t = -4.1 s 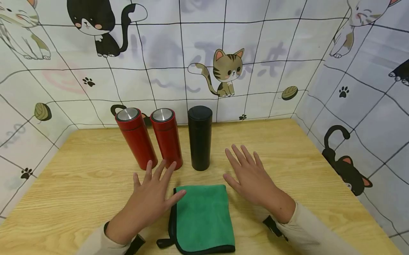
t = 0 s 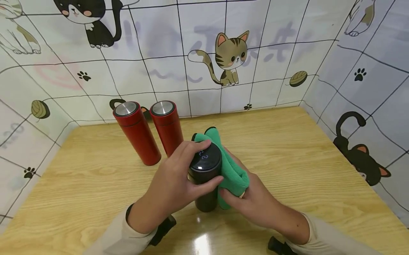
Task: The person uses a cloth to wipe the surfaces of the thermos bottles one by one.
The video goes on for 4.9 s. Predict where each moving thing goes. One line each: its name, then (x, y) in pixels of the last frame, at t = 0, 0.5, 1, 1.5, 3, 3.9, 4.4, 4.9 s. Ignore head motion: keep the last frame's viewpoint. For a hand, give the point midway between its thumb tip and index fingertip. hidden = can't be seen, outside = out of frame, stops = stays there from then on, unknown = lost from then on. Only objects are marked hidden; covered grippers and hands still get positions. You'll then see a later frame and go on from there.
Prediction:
black thermos bottle: (206, 181) (203, 194) (203, 196) (202, 197) (202, 193) stops
green cloth with black trim: (230, 172) (230, 184) (230, 190) (230, 188) (227, 178) (227, 176) (231, 180) (230, 184)
left hand: (218, 162) (214, 175) (214, 174) (221, 181) (220, 181) (220, 180) stops
right hand: (224, 168) (224, 171) (221, 177) (223, 180) (222, 173) (222, 170) (228, 175) (220, 177)

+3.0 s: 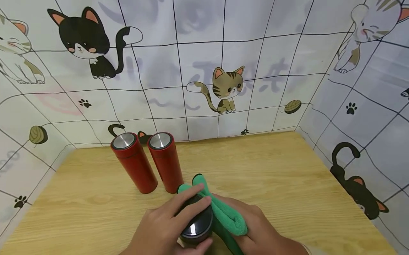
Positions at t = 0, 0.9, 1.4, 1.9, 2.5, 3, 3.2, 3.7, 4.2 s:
black thermos bottle: (197, 232) (198, 228) (198, 229) (198, 233) (194, 225) (191, 220) (192, 218) (190, 217) (187, 211)
left hand: (216, 220) (216, 217) (217, 217) (214, 216) (206, 205) (205, 205) (201, 203) (197, 201) (196, 197)

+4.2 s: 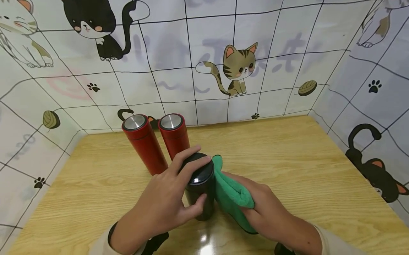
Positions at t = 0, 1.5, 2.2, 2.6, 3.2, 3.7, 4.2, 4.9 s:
right hand: (227, 183) (230, 181) (235, 180) stops

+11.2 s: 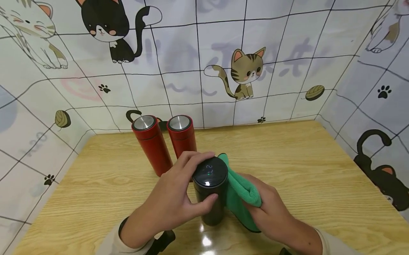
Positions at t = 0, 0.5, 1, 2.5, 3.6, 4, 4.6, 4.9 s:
black thermos bottle: (212, 193) (213, 196) (213, 197) (203, 188) (219, 182) (223, 191) (202, 178) (208, 180)
green cloth with black trim: (240, 193) (242, 193) (242, 195) (240, 182) (254, 187) (249, 203) (233, 214) (234, 216)
left hand: (219, 176) (218, 178) (222, 182) (223, 181) (228, 179) (238, 175) (210, 162) (215, 167)
right hand: (236, 183) (235, 183) (237, 183) (243, 191) (256, 177) (235, 186) (237, 189) (237, 191)

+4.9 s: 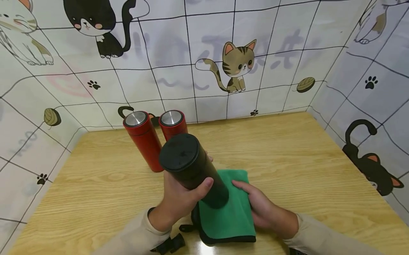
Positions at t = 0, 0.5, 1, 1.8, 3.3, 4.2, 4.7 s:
black thermos bottle: (199, 176) (186, 175) (116, 167) (115, 146) (118, 140) stops
red thermos bottle with silver top: (144, 142) (144, 142) (144, 142) (144, 142) (144, 142) (149, 141) (148, 163)
left hand: (206, 162) (191, 165) (117, 154) (108, 129) (128, 139) (145, 128) (142, 149)

